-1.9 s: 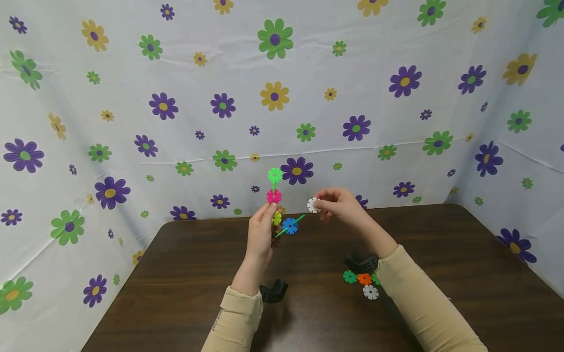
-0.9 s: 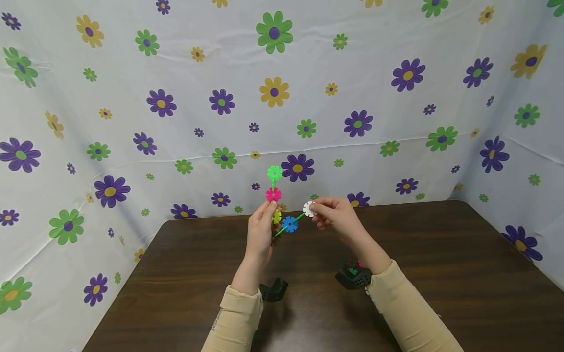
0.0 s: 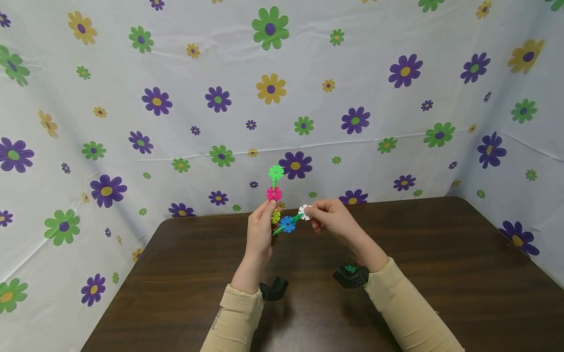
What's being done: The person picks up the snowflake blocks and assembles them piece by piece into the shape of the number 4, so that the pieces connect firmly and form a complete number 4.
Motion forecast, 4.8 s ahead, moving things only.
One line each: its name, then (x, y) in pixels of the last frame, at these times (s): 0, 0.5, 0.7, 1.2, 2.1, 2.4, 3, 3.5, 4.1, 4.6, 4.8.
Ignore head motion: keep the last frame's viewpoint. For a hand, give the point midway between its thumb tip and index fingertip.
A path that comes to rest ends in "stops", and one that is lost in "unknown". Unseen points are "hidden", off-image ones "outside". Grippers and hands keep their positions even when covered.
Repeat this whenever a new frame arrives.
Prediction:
pink snowflake block: (359, 260) (359, 260) (359, 260) (359, 260) (362, 261) (366, 260) (348, 228) (326, 205) (318, 205) stops
right hand: (308, 217) (307, 214) (314, 210) (347, 232) (363, 262) (366, 261) (349, 226) (326, 203) (321, 203) (317, 208) (315, 207)

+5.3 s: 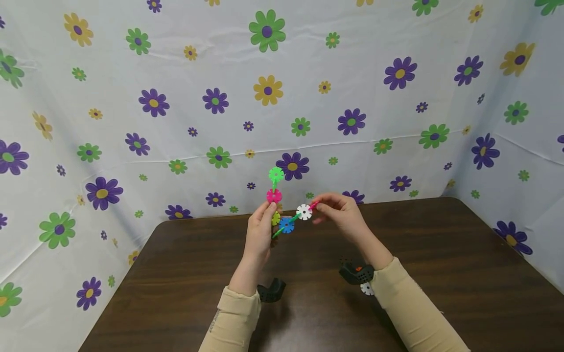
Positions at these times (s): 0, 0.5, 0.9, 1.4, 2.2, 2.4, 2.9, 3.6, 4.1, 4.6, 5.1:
white snowflake block: (367, 287) (367, 287) (367, 287) (367, 287) (367, 287) (367, 287) (367, 288) (363, 282) (365, 280) (371, 269) (344, 205)
left hand: (277, 207) (287, 209) (290, 211) (292, 213) (288, 211) stops
right hand: (314, 205) (315, 203) (315, 204) (315, 204) (359, 255) (367, 268) (367, 287) (361, 286) (363, 284) (370, 270) (345, 206)

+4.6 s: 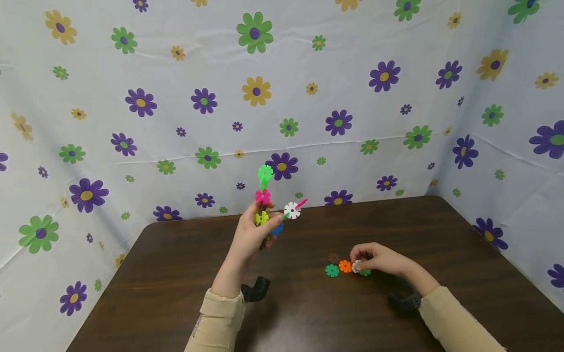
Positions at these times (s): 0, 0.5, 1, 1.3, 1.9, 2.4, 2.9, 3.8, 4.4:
multicolored snowflake block assembly: (267, 213) (264, 213) (265, 213) (268, 214) (268, 215) (268, 214) (270, 216) (273, 213) (276, 205)
pink snowflake block: (301, 203) (299, 204) (301, 205) (304, 207) (306, 209) (304, 208) (305, 209) (310, 211) (312, 206)
white snowflake block: (357, 266) (330, 204) (321, 197) (315, 199) (315, 199) (315, 200) (312, 202) (320, 208) (322, 203)
left hand: (278, 212) (275, 213) (276, 213) (279, 214) (281, 215) (280, 214) (282, 216) (277, 206) (270, 201)
right hand: (356, 267) (332, 205) (322, 200) (318, 203) (318, 203) (317, 204) (314, 207) (321, 214) (323, 209)

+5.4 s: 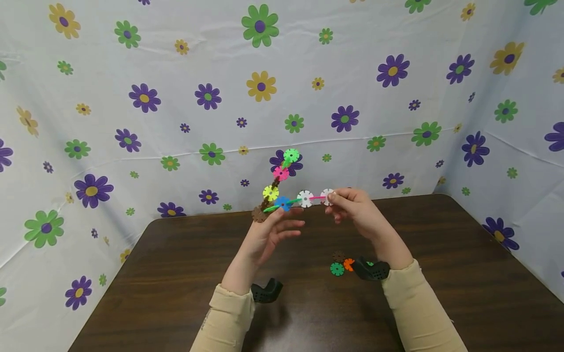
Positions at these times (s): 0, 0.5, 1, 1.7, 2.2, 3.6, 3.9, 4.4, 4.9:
white snowflake block: (305, 198) (301, 207) (305, 210) stops
left hand: (288, 207) (290, 208) (295, 212) (298, 215) (291, 210) stops

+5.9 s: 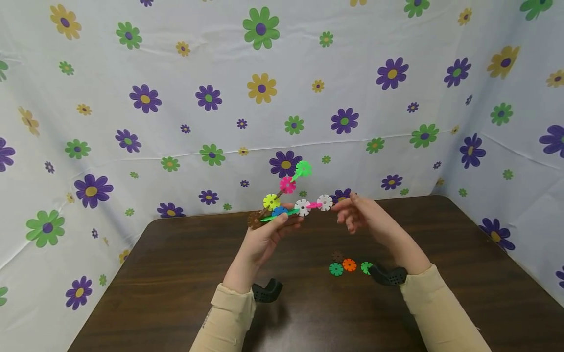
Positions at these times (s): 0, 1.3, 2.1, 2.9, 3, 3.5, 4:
light green snowflake block: (367, 267) (367, 266) (370, 267) (316, 232) (312, 230) stops
right hand: (343, 205) (369, 272) (372, 269) (317, 232) (314, 230) (315, 230) (310, 228)

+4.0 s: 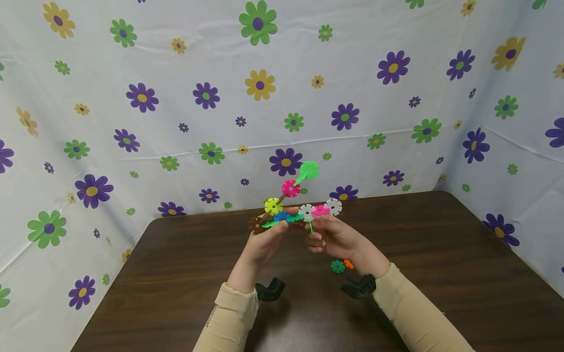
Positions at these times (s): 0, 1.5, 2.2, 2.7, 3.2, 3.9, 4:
light green snowflake block: (310, 226) (307, 227) (303, 231) (303, 233) stops
orange snowflake block: (349, 264) (349, 264) (349, 264) (350, 264) (350, 265) (349, 259) (343, 254)
right hand: (309, 227) (309, 231) (328, 240) (351, 262) (350, 266) (348, 264) (344, 259)

